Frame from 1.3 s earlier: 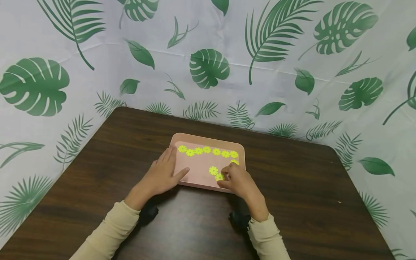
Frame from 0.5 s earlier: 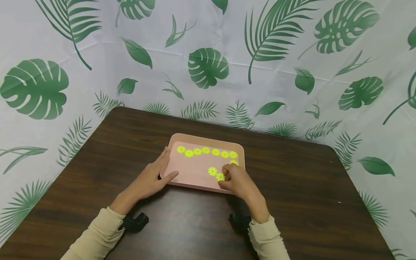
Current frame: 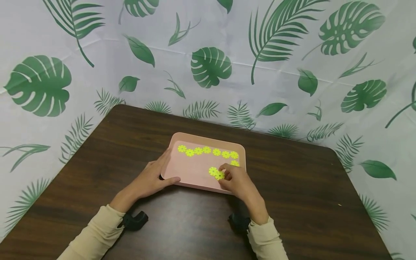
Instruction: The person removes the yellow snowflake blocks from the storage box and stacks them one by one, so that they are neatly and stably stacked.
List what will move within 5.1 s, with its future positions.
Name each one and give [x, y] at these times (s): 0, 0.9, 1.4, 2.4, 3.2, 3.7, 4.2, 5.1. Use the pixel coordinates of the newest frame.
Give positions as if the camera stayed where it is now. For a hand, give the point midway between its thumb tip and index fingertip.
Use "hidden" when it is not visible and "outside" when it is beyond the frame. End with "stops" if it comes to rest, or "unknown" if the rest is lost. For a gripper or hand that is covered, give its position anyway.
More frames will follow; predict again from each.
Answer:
yellow snowflake block: [220, 175] [221, 173] [252, 164] [258, 178] [257, 180] [257, 180] [257, 180] hidden
yellow snowflake block: [213, 171] [213, 171] [213, 171] [213, 171] [213, 172] [213, 170] [215, 171] [258, 178]
right hand: [220, 177] [222, 176] [253, 166] [261, 171] [214, 174] [213, 172] [216, 173] [258, 179]

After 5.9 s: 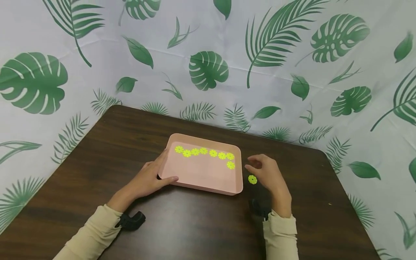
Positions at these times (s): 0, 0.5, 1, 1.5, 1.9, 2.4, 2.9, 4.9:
yellow snowflake block: [231, 165] [228, 166] [228, 169] [227, 172] [226, 171] [224, 172] [236, 160] hidden
right hand: [248, 164] [229, 168] [229, 169] [230, 174] [226, 174] [225, 174] [237, 163] [233, 162]

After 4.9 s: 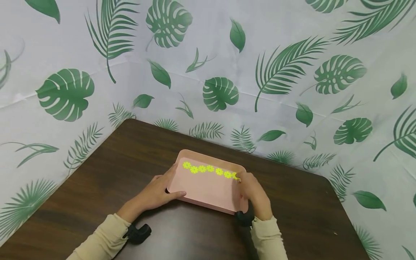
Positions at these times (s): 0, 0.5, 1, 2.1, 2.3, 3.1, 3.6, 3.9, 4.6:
yellow snowflake block: [236, 176] [228, 181] [227, 182] [223, 179] [224, 179] [256, 176] [260, 196] [259, 196] hidden
yellow snowflake block: [228, 175] [220, 176] stops
right hand: [239, 179] [230, 183] [230, 185] [223, 180] [224, 180] [255, 177] [260, 197] [260, 197] [235, 175]

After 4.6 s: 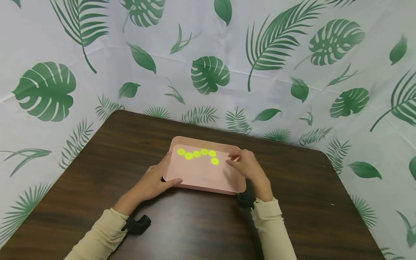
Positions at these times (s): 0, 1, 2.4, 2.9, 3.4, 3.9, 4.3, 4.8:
yellow snowflake block: [215, 161] [216, 163] [258, 180] [259, 183] stops
yellow snowflake block: [213, 154] [213, 154] [213, 154] [213, 154] [213, 154] [216, 163] [216, 167] [213, 167]
right hand: [231, 161] [217, 164] [259, 180] [259, 171] [220, 160] [215, 164] stops

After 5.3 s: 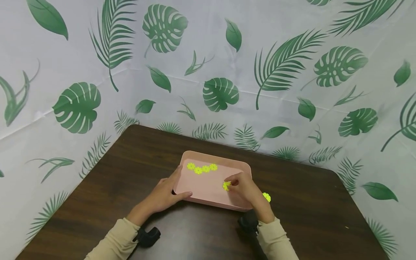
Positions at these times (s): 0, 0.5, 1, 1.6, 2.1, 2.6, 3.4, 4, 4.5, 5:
yellow snowflake block: [227, 186] [229, 189] [269, 177] [266, 194] [264, 197] stops
yellow snowflake block: [213, 167] [213, 167] [213, 167] [213, 167] [213, 167] [212, 168] [217, 178] [216, 178] [215, 180] [266, 176]
right hand: [228, 184] [229, 192] [267, 178] [266, 195] [242, 173] [215, 175] [218, 180] [217, 180] [216, 182] [263, 178]

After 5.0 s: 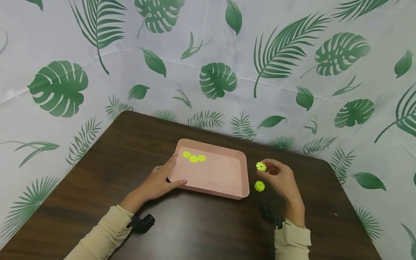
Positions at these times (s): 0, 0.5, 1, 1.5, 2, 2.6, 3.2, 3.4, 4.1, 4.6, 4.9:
yellow snowflake block: [261, 167] [261, 183] [260, 185] [259, 186] [259, 186] [259, 186] [259, 186] [259, 186] [259, 186] [259, 186] hidden
yellow snowflake block: [202, 158] [202, 158] [202, 158] [202, 158] [201, 162] [204, 166] [213, 173] [214, 173] [237, 161] [264, 180] [262, 183]
right hand: [258, 168] [261, 184] [263, 180] [210, 158] [204, 163] [205, 163] [214, 173] [215, 175] [237, 165] [265, 180] [263, 183]

